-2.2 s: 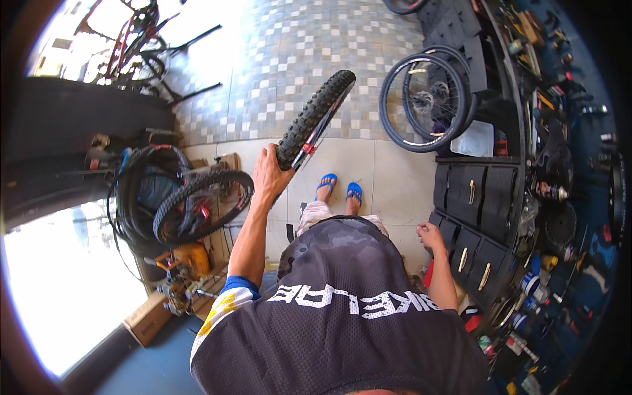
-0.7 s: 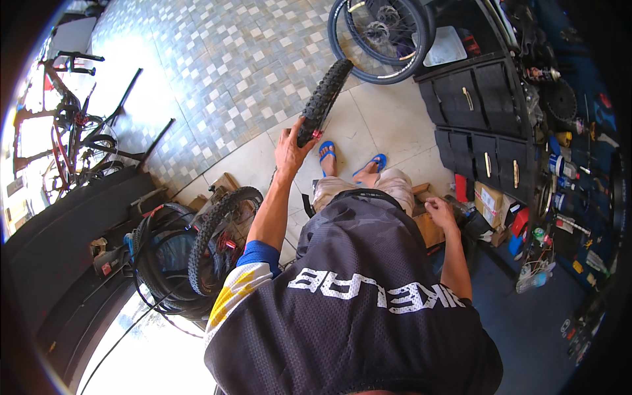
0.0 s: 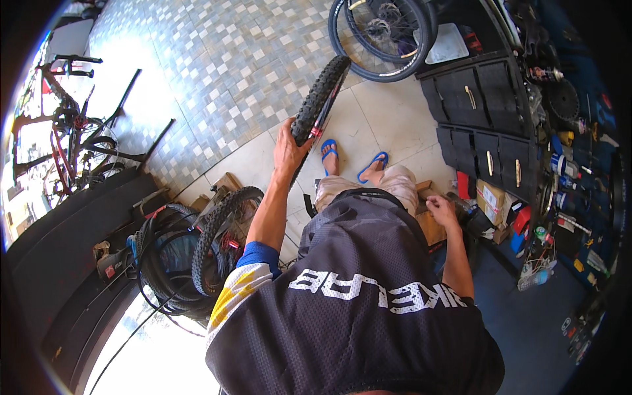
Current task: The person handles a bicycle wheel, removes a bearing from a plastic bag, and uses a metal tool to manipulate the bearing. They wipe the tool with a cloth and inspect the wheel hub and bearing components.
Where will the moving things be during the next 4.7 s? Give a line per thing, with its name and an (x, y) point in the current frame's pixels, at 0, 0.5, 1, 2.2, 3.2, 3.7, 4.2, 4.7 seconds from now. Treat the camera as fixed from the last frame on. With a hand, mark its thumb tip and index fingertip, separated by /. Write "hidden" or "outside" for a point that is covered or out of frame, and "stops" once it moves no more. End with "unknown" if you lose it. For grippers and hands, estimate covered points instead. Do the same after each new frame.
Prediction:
bicycle wheel with knobby tire and red hub: (317, 109) (317, 117) (316, 128) (329, 122) (401, 98) (416, 104) (428, 118) (435, 121)
left hand: (313, 139)/(291, 121) (317, 125)/(299, 99) (318, 121)/(305, 94) (317, 125)/(307, 98) (391, 103)/(400, 80) (424, 114)/(431, 97) (433, 126)/(445, 115) (438, 119)/(449, 111)
right hand: (426, 202)/(428, 199) (427, 196)/(430, 193) (422, 209)/(424, 206) (453, 204)/(453, 208) (475, 181)/(471, 188) (503, 195)/(509, 191) (549, 176)/(558, 176) (550, 160)/(558, 160)

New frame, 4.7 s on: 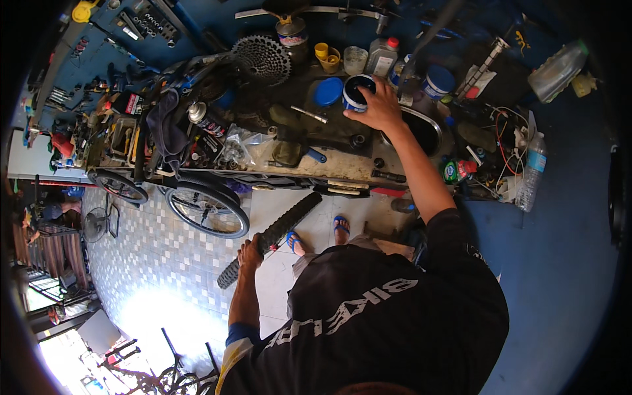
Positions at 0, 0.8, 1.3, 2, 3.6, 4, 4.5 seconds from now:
bicycle wheel with knobby tire and red hub: (271, 240) (259, 223) stops
clear plastic parts bag: (242, 145) (242, 145) (247, 142) (235, 145) (272, 114) (281, 104) (293, 105)
left hand: (258, 253)/(258, 234) (251, 225)/(247, 205) (228, 180)/(226, 175) (238, 165)/(248, 157) (250, 136)/(240, 111) (270, 128)/(250, 95) (279, 131)/(259, 92)
right hand: (349, 114)/(360, 86) (266, 150)/(263, 127) (254, 127)/(257, 123) (233, 125)/(229, 115) (296, 116)/(292, 107) (296, 110)/(289, 107) (300, 115)/(294, 101)

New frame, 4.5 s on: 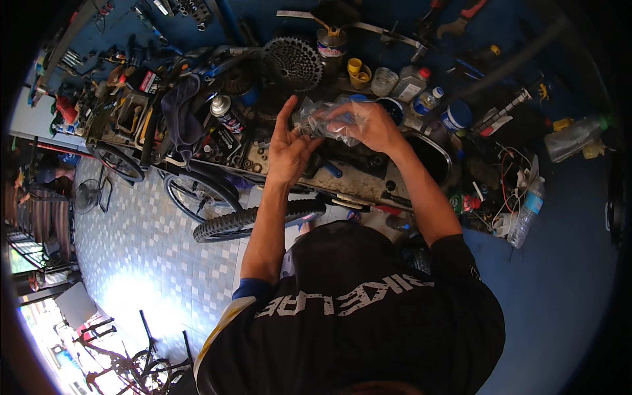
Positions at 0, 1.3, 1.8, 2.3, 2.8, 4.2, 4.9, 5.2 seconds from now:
clear plastic parts bag: (328, 119) (317, 127) (323, 162) (312, 176) (315, 174) (305, 182) (286, 142) (267, 137)
silver bearing: hidden hidden hidden hidden hidden hidden (379, 176) (365, 176)
left hand: (308, 142)/(294, 98) (299, 138)/(291, 115) (308, 168)/(306, 155) (300, 185)/(299, 168) (305, 184)/(301, 170) (301, 193)/(304, 166) (281, 152)/(281, 133) (294, 156)/(304, 139)
right hand: (332, 131)/(328, 115) (325, 139)/(326, 129) (334, 172)/(329, 162) (324, 179)/(320, 170) (316, 180)/(314, 169) (314, 191)/(312, 180) (383, 172)/(372, 166) (366, 168)/(359, 171)

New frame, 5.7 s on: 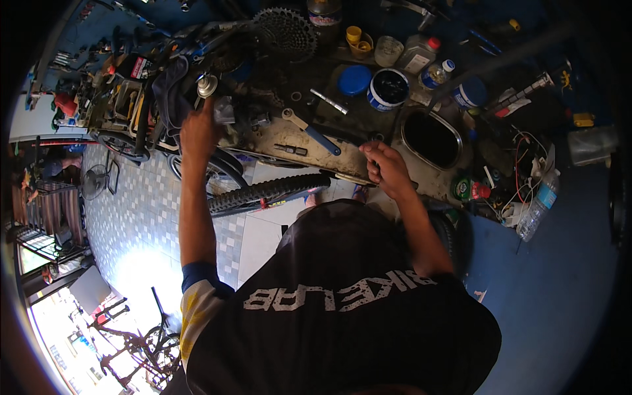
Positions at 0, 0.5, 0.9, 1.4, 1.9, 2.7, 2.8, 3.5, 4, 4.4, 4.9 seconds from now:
clear plastic parts bag: (223, 110) (258, 125) (284, 137) stops
silver bearing: (369, 155) (373, 154) (384, 156) (390, 158) (384, 154) (382, 156) (383, 157) (393, 162) (398, 162) (401, 166) (391, 165)
small metal ring spacer: hidden hidden (289, 95) (285, 88) (280, 77) (283, 89) (282, 89) hidden hidden hidden hidden
olive green rag: (225, 133) (234, 122) stops
left hand: (218, 126)/(214, 100) (303, 146)/(300, 124) (294, 99)/(297, 92) (304, 103)/(308, 99) (264, 79)/(282, 73) (277, 87)/(286, 84) (284, 91)/(285, 89) (291, 102)/(298, 96) (294, 96)/(294, 87) (288, 80)/(293, 76) (280, 67)/(272, 66)
right hand: (368, 151)/(363, 150) (370, 156)/(367, 147) (375, 159)/(373, 149) (381, 160)/(379, 149) (376, 157)/(374, 148) (374, 159)/(371, 149) (375, 159)/(372, 149) (384, 164)/(383, 153) (390, 164)/(388, 154) (392, 167)/(391, 156) (382, 166)/(383, 155)

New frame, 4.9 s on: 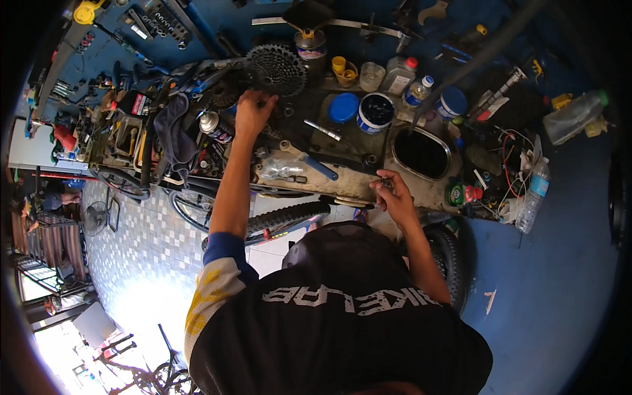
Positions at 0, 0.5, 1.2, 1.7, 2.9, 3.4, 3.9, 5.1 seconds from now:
silver bearing: (386, 183) (352, 179) (332, 189) (318, 169) (310, 176) (313, 170) (317, 188) (331, 164)
bearing with dark seal: hidden hidden hidden hidden (252, 183) (255, 189) (262, 195) (270, 190)
left hand: (273, 101)/(266, 101) (280, 163)/(271, 156) (239, 165)/(235, 150) (251, 166)/(236, 153) (235, 185)/(251, 181) (238, 182)/(253, 184) (247, 190)/(262, 194) (259, 193)/(268, 193)
right hand: (377, 185)/(377, 174) (341, 183)/(339, 174) (319, 194)/(319, 184) (324, 161)/(302, 170) (313, 164)/(292, 176) (322, 165)/(303, 168) (319, 188)/(312, 188) (322, 173)/(322, 161)

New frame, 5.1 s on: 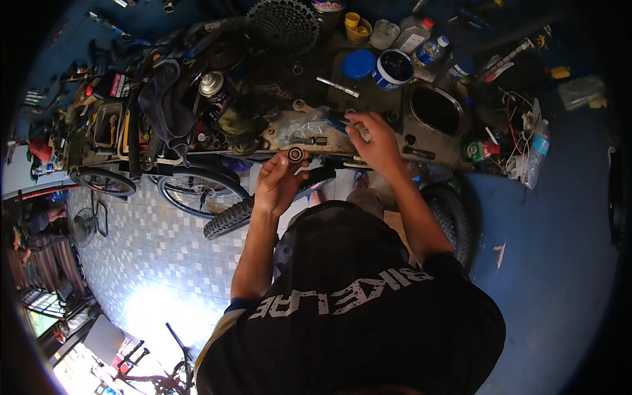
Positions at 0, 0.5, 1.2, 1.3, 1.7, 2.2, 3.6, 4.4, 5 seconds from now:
bearing with dark seal: (295, 154) (329, 153) (361, 117) (362, 115) hidden hidden hidden hidden (366, 123)
silver metal axle rod: (338, 87) (338, 87) (338, 87) (338, 87) (336, 87) (326, 81) (286, 81) (292, 108) (269, 124)
dark gray-blue cloth: (166, 106) (166, 106) (166, 106) (166, 106) (166, 106) (166, 106) (168, 115) (173, 123) (173, 123)
left hand: (282, 159)/(293, 157) (319, 153)/(319, 141) (324, 168)/(328, 155) (319, 172)/(319, 154) (324, 181)/(317, 148) (274, 150)/(277, 147) (183, 137)/(170, 143) (227, 136)/(225, 141) (225, 135)/(224, 134)
right hand: (348, 131)/(347, 118) (333, 169)/(331, 141) (360, 121)/(365, 110) (358, 117)/(363, 106) (344, 96)/(347, 87) (333, 94)/(336, 90) (298, 100)/(298, 91) (308, 122)/(311, 114) (283, 132)/(284, 119)

